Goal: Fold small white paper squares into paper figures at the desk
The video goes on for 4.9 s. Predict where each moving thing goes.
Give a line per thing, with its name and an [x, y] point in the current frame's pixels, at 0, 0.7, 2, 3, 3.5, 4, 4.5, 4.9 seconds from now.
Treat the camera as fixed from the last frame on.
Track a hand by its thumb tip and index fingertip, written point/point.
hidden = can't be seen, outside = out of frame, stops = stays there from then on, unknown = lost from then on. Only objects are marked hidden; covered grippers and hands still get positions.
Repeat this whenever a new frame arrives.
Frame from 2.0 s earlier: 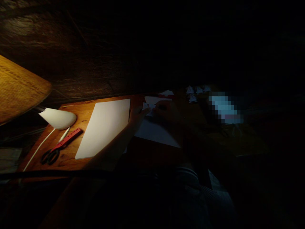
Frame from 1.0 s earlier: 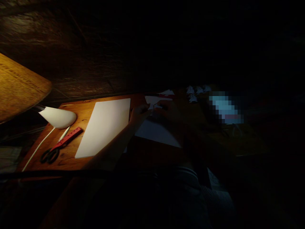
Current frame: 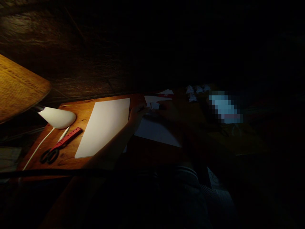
left hand: [150, 108]/[145, 112] [156, 110]/[152, 112] [154, 106]/[147, 115] unknown

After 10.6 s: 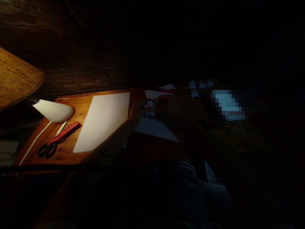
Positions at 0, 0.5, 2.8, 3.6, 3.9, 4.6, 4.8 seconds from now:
partly folded white paper figure: [150, 108] [151, 109] [151, 106] [148, 103] [147, 103] [146, 100] [145, 101]

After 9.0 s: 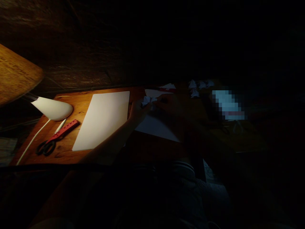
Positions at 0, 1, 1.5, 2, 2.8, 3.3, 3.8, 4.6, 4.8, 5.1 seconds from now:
partly folded white paper figure: [148, 102] [149, 103] [149, 103] [150, 104] [152, 107] [152, 108] [152, 108] [152, 110] stops
left hand: [152, 104]/[150, 105] [152, 104]/[150, 105] [153, 104]/[151, 104] [153, 106]/[151, 106] [150, 101]/[147, 105] [154, 106]/[152, 106] [155, 103]/[152, 105] [154, 109]/[152, 109] [154, 110]/[151, 110] [156, 108]/[152, 109]
right hand: [150, 102]/[157, 106] [151, 105]/[158, 109] [152, 106]/[158, 108] [153, 106]/[157, 109] [154, 107]/[158, 108] [153, 103]/[157, 106] [153, 101]/[157, 106] [151, 107]/[157, 108] stops

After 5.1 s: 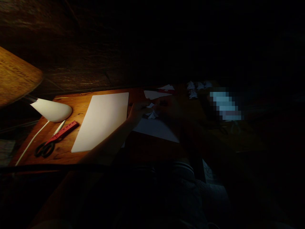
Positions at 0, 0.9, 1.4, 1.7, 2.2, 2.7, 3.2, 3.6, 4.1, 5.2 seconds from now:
partly folded white paper figure: [152, 111] [152, 107] [153, 108] [152, 107] [152, 107] [152, 101] [152, 101] [151, 100] [150, 101] [151, 105]
left hand: [155, 109]/[151, 110] [152, 104]/[149, 107] [154, 107]/[150, 107] [154, 107]/[151, 106] [155, 109]/[152, 108] [146, 97]/[147, 104] [154, 105]/[151, 103] [140, 93]/[147, 99] [151, 104]/[145, 97] [151, 104]/[146, 106]
right hand: [150, 107]/[157, 109] [152, 107]/[154, 107] [152, 107]/[160, 109] [151, 105]/[158, 107] [153, 105]/[159, 107] [154, 98]/[161, 103] [155, 98]/[161, 101] [155, 97]/[157, 98] [157, 97]/[153, 95] [152, 107]/[156, 107]

